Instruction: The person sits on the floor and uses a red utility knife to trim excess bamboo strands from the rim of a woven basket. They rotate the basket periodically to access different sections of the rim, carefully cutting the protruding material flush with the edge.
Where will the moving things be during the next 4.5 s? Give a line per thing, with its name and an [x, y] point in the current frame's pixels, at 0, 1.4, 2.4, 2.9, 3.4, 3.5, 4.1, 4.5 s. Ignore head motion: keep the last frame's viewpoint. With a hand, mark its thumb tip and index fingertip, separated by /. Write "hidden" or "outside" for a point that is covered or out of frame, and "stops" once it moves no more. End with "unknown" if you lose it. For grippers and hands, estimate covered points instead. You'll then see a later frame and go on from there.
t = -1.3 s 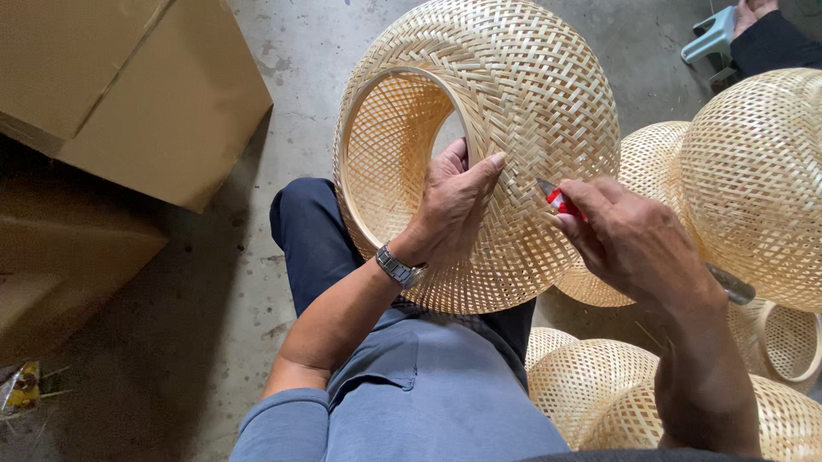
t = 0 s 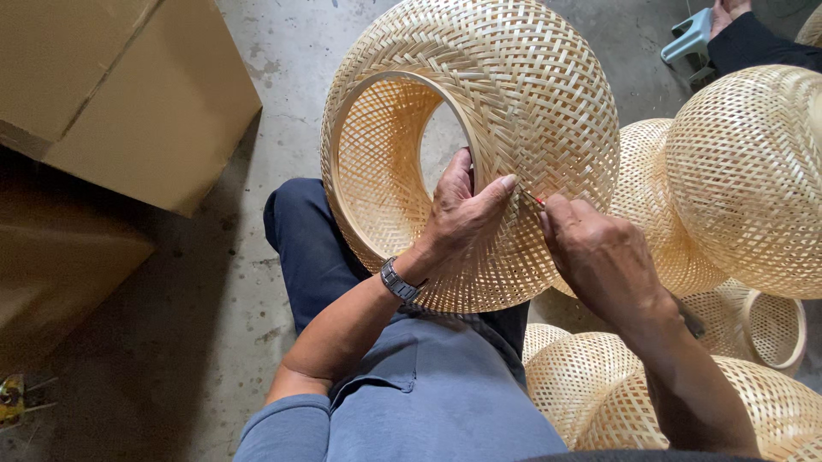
right hand: [545, 218]/[558, 221] [542, 217]/[560, 217] [537, 214]/[555, 220] [537, 210]/[554, 217] [544, 214]/[560, 203] [543, 220]/[562, 195] [550, 210]/[556, 206] [549, 205]/[555, 204]

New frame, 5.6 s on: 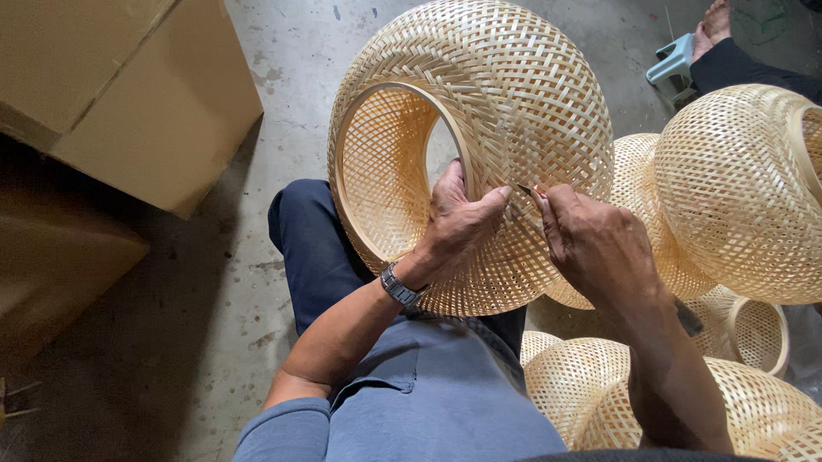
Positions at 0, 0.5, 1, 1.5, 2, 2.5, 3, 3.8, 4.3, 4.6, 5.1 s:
red utility knife with long dark handle: [542, 198] [540, 196] [546, 192] [545, 208] [535, 201] [574, 210] [582, 221] [539, 229] [545, 226] [546, 218] [540, 217]
left hand: [504, 188]/[497, 162] [503, 189]/[496, 164] [502, 188]/[496, 157] [501, 189]/[495, 160] [502, 188]/[497, 165] [493, 185]/[499, 159] [507, 172]/[505, 149] [517, 179]/[514, 163] stops
right hand: [540, 203]/[556, 216] [546, 198]/[571, 213] [554, 201]/[573, 218] [516, 213]/[522, 201] [516, 206]/[523, 193] [542, 204]/[548, 192] [573, 229]/[584, 191] [531, 244]/[547, 217] [539, 238]/[547, 215] [544, 232]/[548, 210] [536, 234]/[553, 209]

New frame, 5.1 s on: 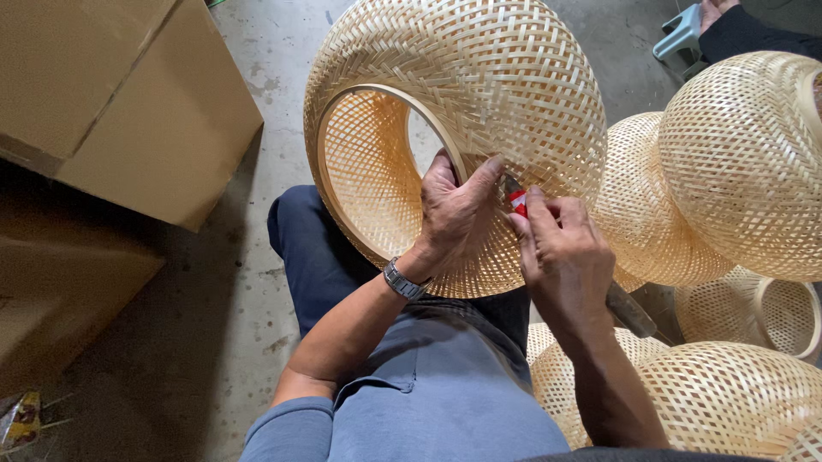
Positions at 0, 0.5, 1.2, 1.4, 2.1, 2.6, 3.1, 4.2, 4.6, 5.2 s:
round woven bamboo basket: [457, 139] [453, 137] [454, 141] [450, 143] [452, 149] [450, 148] [451, 149] [457, 154] [451, 148] [459, 157]
red utility knife with long dark handle: [519, 203] [548, 215] [548, 195] [547, 195] [523, 196] [523, 196] [523, 194] [604, 204] [598, 218] [585, 209]
left hand: [490, 163]/[487, 145] [494, 163]/[483, 140] [477, 134]/[485, 121] [488, 142]/[491, 126] [488, 156]/[490, 135] [490, 154]/[491, 132] [487, 156]/[489, 137] [457, 144]/[479, 141] [477, 128]/[500, 138] [474, 165]/[494, 159]
right hand: [515, 220]/[531, 193] [535, 224]/[547, 199] [542, 204]/[545, 182] [546, 208]/[543, 191] [522, 208]/[522, 190] [521, 210]/[524, 188] [521, 209]/[522, 186] [562, 198]/[583, 174] [559, 206]/[570, 202] [582, 217]/[584, 188]

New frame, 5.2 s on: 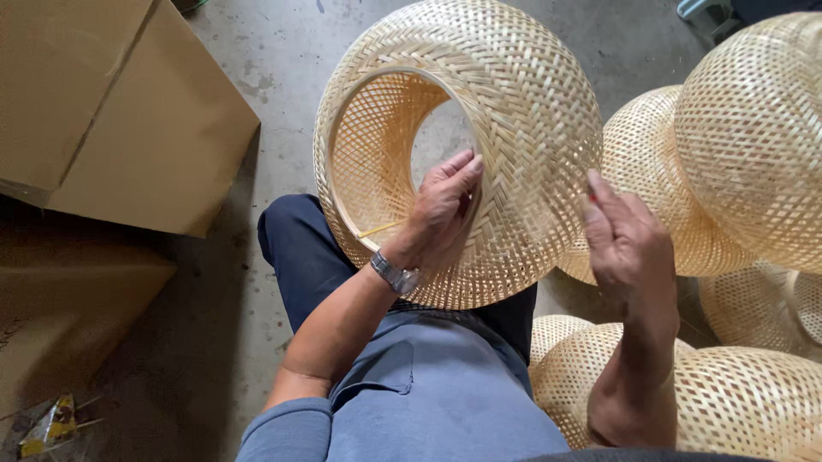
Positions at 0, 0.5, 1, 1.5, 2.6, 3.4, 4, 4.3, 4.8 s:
red utility knife with long dark handle: [593, 200] [525, 175] [592, 174] [598, 184] [556, 195] [557, 184] [551, 179] [534, 165] [539, 172]
left hand: [475, 158]/[496, 150] [483, 162]/[507, 150] [483, 166]/[505, 153] [480, 165]/[500, 142] [484, 167]/[502, 144] [485, 171]/[505, 149] [484, 174]/[505, 150] [490, 177]/[511, 153] [490, 177]/[512, 154]
right hand: [590, 210]/[593, 177] [522, 193]/[523, 143] [565, 151]/[554, 115] [566, 179]/[569, 140] [534, 189]/[539, 148] [538, 182]/[540, 146] [532, 178]/[530, 139] [530, 178]/[535, 128] [520, 174]/[523, 135]

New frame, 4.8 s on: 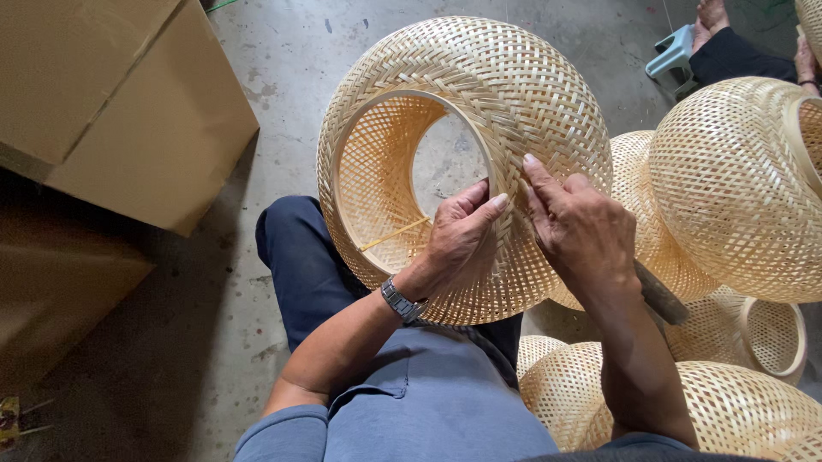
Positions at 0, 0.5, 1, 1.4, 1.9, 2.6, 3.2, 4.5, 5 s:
round woven bamboo basket: [465, 169] [462, 170] [477, 178] [466, 163] [467, 153] [599, 100] [452, 111] [441, 150] [424, 196]
red utility knife with long dark handle: [545, 196] [659, 147] [619, 268] [574, 283] [578, 249] [581, 232] [583, 219] [584, 234] [565, 237]
left hand: [500, 198]/[520, 178] [490, 192]/[512, 177] [538, 223]/[558, 212] [560, 223]/[550, 232] [538, 192]/[533, 210] [445, 128]/[478, 120] [262, 139]/[308, 111] [451, 242]/[440, 177] [463, 257]/[437, 224]
right hand: [528, 197]/[532, 161] [651, 132]/[665, 108] [653, 189]/[613, 228] [620, 203]/[591, 192] [613, 209]/[577, 209] [539, 198]/[507, 183] [610, 181]/[575, 187] [567, 225]/[578, 199] [555, 229]/[554, 210]

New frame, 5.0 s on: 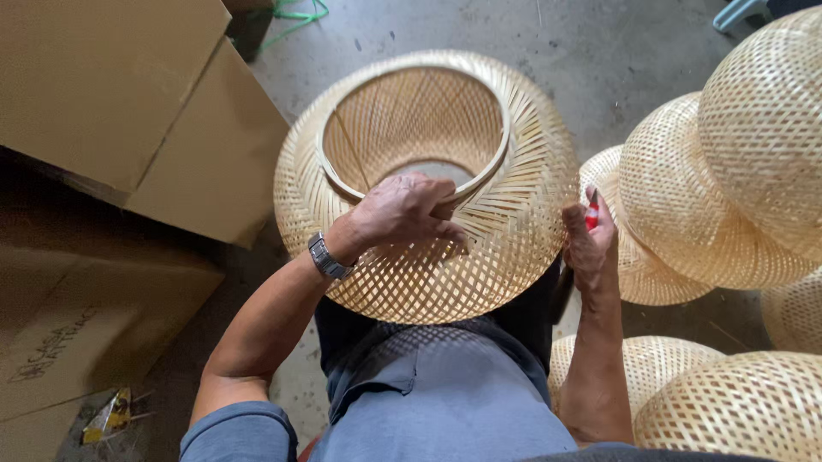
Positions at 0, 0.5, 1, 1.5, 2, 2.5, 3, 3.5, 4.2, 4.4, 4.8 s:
round woven bamboo basket: [428, 186] [475, 156] [464, 118] [456, 140] [462, 148] [458, 149] [457, 149] [444, 147] [471, 160] stops
red utility knife with long dark handle: [591, 218] [574, 271] [536, 279] [557, 267] [595, 270] [574, 255] [553, 293] [581, 202] [521, 201] [522, 197] [509, 204]
left hand: [464, 245]/[438, 213] [469, 185]/[430, 171] [386, 96]/[418, 74] [436, 99]/[466, 105] [451, 116]/[473, 137] [489, 188]/[479, 124] [468, 166]/[464, 116] [475, 171]/[467, 121] [495, 198]/[507, 166] [496, 200]/[508, 168] [497, 202]/[511, 172]
right hand: [573, 210]/[581, 190] [605, 245]/[557, 238] [584, 243]/[552, 225] [578, 237]/[559, 242] [610, 247]/[603, 210] [548, 247]/[568, 213] [565, 268]/[553, 267] [572, 205]/[586, 169] [530, 220]/[525, 197] [531, 215]/[527, 196] [526, 221]/[517, 204]

